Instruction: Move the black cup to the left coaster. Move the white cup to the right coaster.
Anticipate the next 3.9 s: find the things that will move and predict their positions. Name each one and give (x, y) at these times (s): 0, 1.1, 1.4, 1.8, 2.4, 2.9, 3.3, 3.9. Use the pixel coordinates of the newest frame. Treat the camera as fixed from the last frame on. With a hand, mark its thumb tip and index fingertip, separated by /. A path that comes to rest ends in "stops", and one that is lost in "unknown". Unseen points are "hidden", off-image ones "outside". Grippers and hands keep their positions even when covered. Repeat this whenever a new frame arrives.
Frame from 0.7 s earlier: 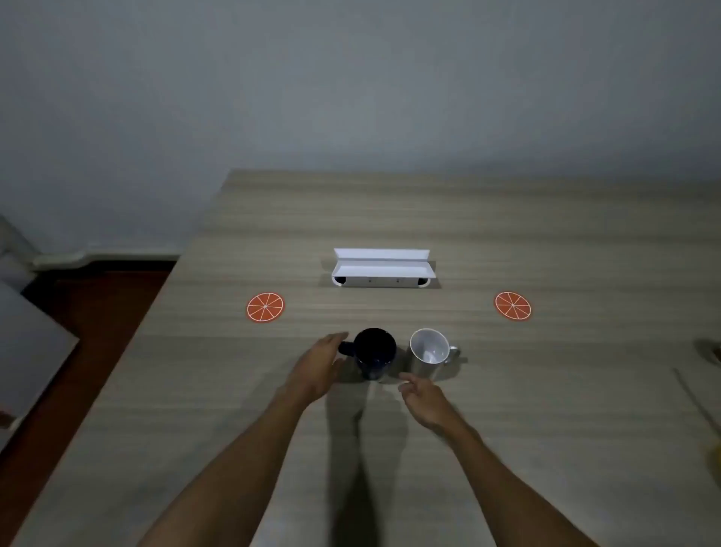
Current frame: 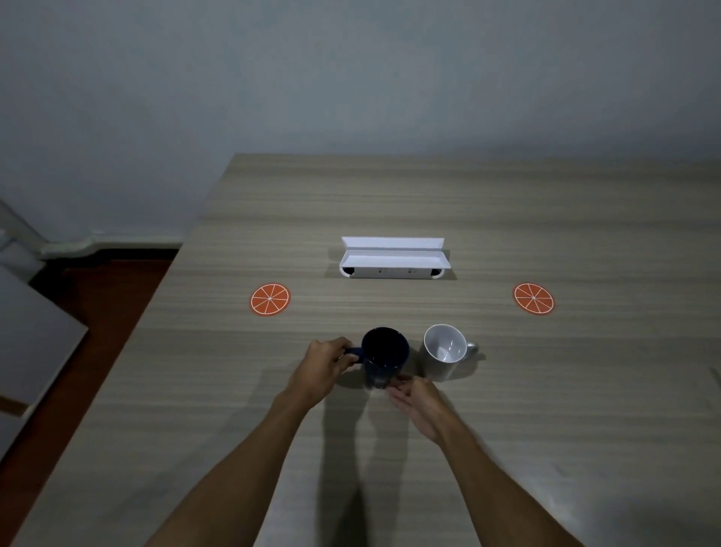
black mug: (384, 355) outside outside outside (132, 438) stops
white mug: (444, 351) (444, 351) (444, 351) (444, 351) (444, 351) (444, 351) (444, 351) (227, 443)
left hand: (352, 356)/(354, 355) outside/(347, 542) outside outside/(333, 546) (295, 490)/(286, 459) (252, 466)/(244, 455) (237, 500)/(236, 493) (231, 505)/(240, 509)
right hand: (407, 396)/(391, 386) outside outside outside (352, 507)/(344, 497) (286, 458)/(288, 445) (291, 463)/(283, 452) (275, 489)/(271, 484)

